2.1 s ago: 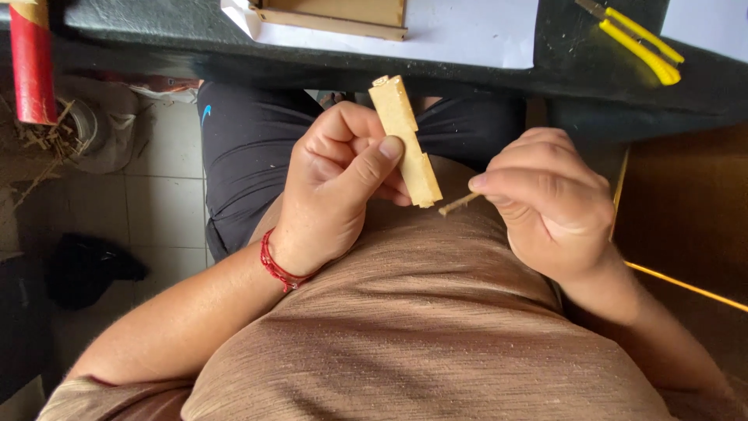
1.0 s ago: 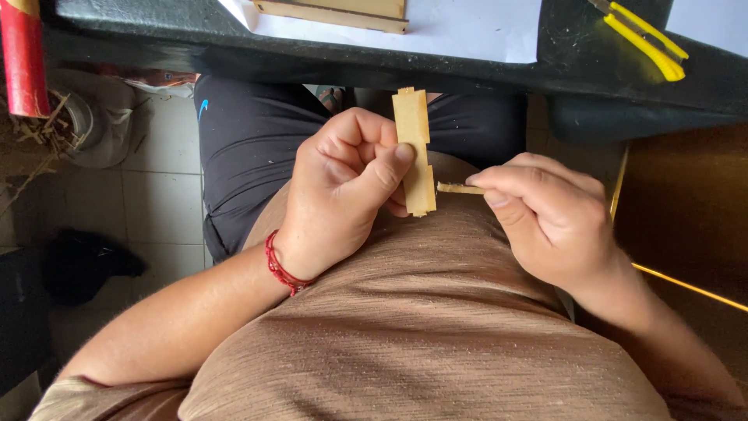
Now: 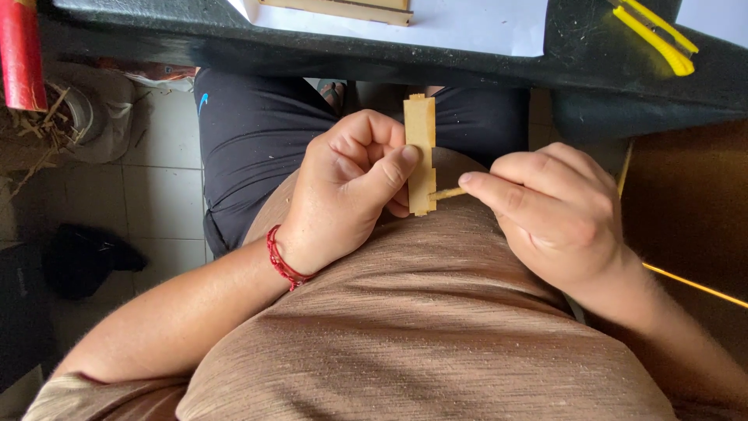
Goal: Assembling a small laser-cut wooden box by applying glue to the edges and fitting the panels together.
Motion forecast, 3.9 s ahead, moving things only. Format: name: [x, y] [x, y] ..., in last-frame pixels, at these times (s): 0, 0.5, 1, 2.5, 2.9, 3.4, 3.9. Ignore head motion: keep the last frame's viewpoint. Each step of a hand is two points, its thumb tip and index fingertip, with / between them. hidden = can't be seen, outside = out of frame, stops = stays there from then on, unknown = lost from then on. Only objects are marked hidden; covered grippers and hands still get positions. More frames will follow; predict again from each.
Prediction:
small tabbed wooden side panel: [421, 154] [424, 154] [433, 153] [423, 139] [424, 143] stops
thin wooden glue stick: [462, 191] [464, 169] [474, 169] [488, 189] [463, 187] [474, 183] [474, 175]
left hand: [416, 148]/[406, 158] [418, 146]/[409, 159] [424, 147]/[419, 157] [412, 136]/[418, 140] [412, 138]/[416, 142] [414, 140]/[417, 148] [418, 143]/[421, 148]
right hand: [481, 170]/[466, 177] [485, 150]/[471, 161] [488, 157]/[487, 162] [505, 177]/[501, 177] [476, 175]/[472, 177] [489, 174]/[484, 176] [483, 169]/[477, 166]

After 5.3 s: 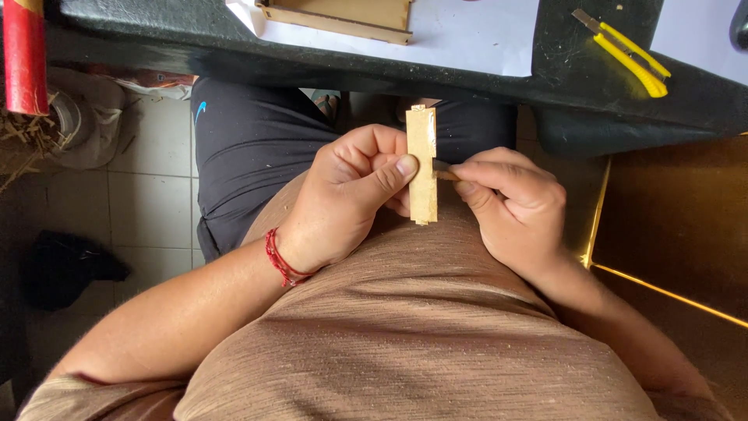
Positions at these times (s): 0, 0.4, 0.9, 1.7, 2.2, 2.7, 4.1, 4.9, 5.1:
small tabbed wooden side panel: [422, 164] [428, 168] [431, 174] [435, 175] [438, 114] hidden outside outside outside
thin wooden glue stick: [453, 175] [470, 177] [474, 165] [524, 58] [536, 35] [547, 45] stops
wooden box with hinged lid: [337, 13] [337, 13] [337, 13] [337, 13] [337, 13] [337, 13] outside stops
left hand: [413, 162]/[413, 167] [420, 164]/[418, 173] [423, 169]/[426, 175] [425, 174]/[426, 176] [429, 109]/[437, 107] [467, 60]/[462, 68] [364, 32]/[386, 26] [372, 30]/[383, 23] [375, 32]/[383, 23]
right hand: [456, 177]/[455, 173] [476, 170]/[479, 173] [488, 155]/[488, 160] [540, 59]/[540, 70] [564, 43]/[545, 38] [484, 99]/[490, 86] [445, 5]/[436, 29] [436, 1]/[433, 30] outside/[442, 37]

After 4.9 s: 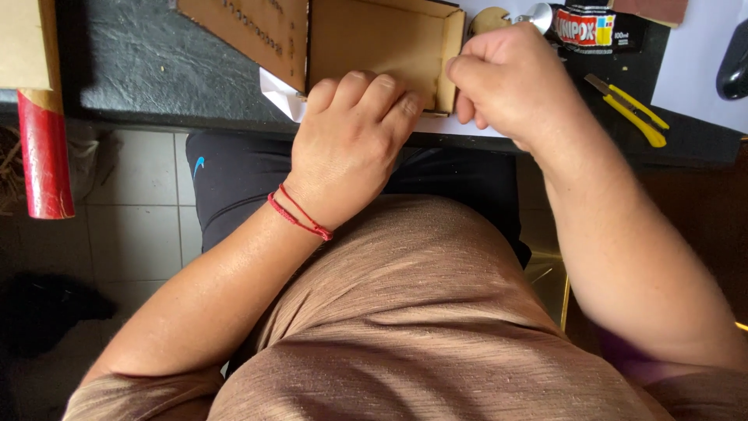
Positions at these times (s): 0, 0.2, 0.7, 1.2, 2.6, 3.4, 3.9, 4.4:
small tabbed wooden side panel: [450, 61] [451, 61] [450, 63] [466, 58] [529, 154] [541, 161] [526, 167] [519, 155]
left hand: [402, 110]/[412, 101] [406, 112]/[412, 101] [406, 111]/[414, 100] [407, 111]/[416, 97] [512, 161]/[501, 174] [526, 191]/[519, 183] [507, 193]/[504, 180] [495, 198]/[505, 165]
right hand: [459, 74]/[457, 102] [461, 71]/[467, 110] [461, 68]/[468, 110] [470, 64]/[477, 104] [522, 173]/[527, 188] [533, 176]/[523, 197] [524, 184]/[522, 201] [517, 172]/[523, 193]

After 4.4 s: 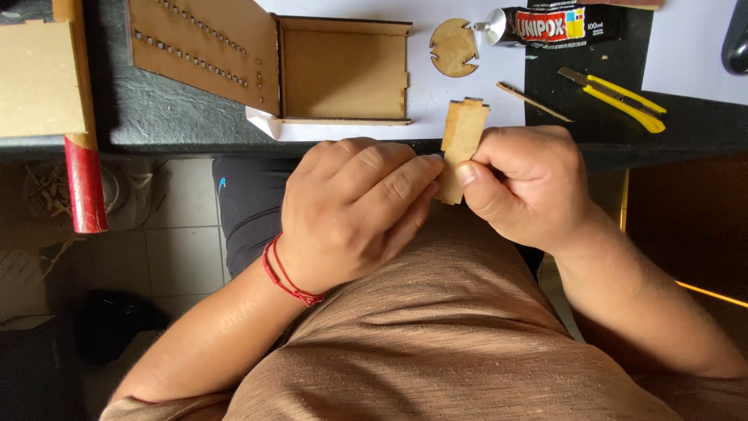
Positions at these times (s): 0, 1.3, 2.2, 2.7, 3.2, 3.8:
small tabbed wooden side panel: [459, 150] [453, 145] [443, 160] [447, 168] [459, 163] [520, 133]
left hand: [433, 190]/[438, 159] [430, 192]/[440, 160] [428, 173]/[419, 183] [424, 172]/[430, 174] [423, 178]/[418, 170] [280, 212]/[293, 256]
right hand: [462, 166]/[482, 186] [456, 157]/[476, 186] [445, 176]/[471, 192] [450, 182]/[467, 204] [461, 177]/[477, 207] [523, 142]/[518, 182]

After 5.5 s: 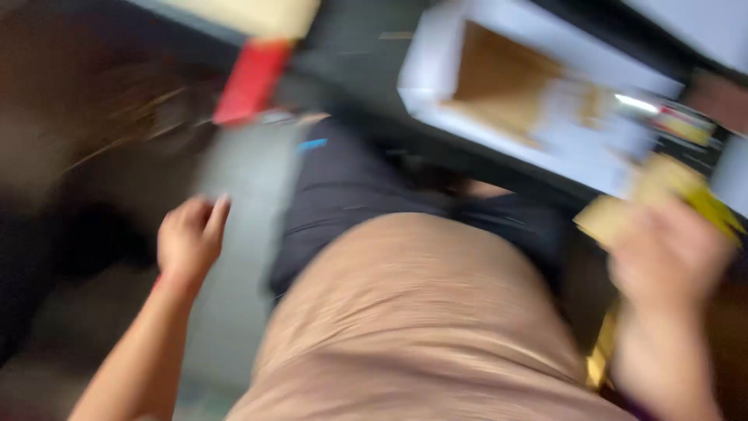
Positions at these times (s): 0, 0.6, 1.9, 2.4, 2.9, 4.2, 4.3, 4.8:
small tabbed wooden side panel: [631, 199] [585, 138] [580, 138] [581, 138] [580, 137] [583, 131] [584, 134] [582, 122]
wooden box with hinged lid: [514, 84] [517, 108] [519, 120] [523, 120] [524, 120] [520, 112] [506, 104] [509, 111]
left hand: [226, 200]/[205, 232] [551, 141]/[550, 144] [529, 153]/[549, 143] [532, 153]/[543, 147] [531, 150]/[540, 150] [555, 146]/[576, 115] [555, 182]/[605, 76] [570, 169]/[596, 67]
right hand: [626, 211]/[649, 239] [591, 145]/[587, 177] [578, 145]/[581, 171] [581, 145]/[585, 173] [580, 147]/[586, 169] [589, 131]/[588, 160] [597, 134]/[588, 147] [590, 137]/[585, 110]

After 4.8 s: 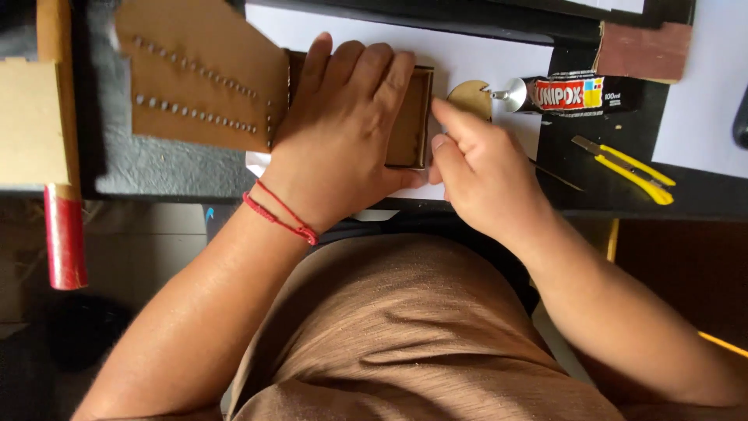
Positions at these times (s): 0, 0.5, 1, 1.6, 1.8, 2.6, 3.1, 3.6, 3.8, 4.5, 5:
wooden box with hinged lid: [360, 108] [357, 113] [357, 109] [351, 105] [356, 109] [385, 87] [386, 101] stops
left hand: [431, 178]/[404, 58] [421, 194]/[412, 55] [416, 187]/[417, 50] [419, 190]/[417, 57] [422, 188]/[419, 59] [437, 198]/[428, 143] [461, 185]/[448, 162] [457, 182]/[445, 173] [456, 176]/[441, 182] [457, 182]/[450, 109] [462, 181]/[461, 113]
right hand: [437, 138]/[427, 96] [442, 146]/[426, 85] [451, 158]/[424, 88] [442, 154]/[422, 76] [452, 152]/[424, 73] [422, 171]/[452, 118] [428, 183]/[450, 141] [466, 163]/[464, 185] [473, 163]/[467, 185] [469, 200]/[454, 180] [484, 209]/[476, 190]

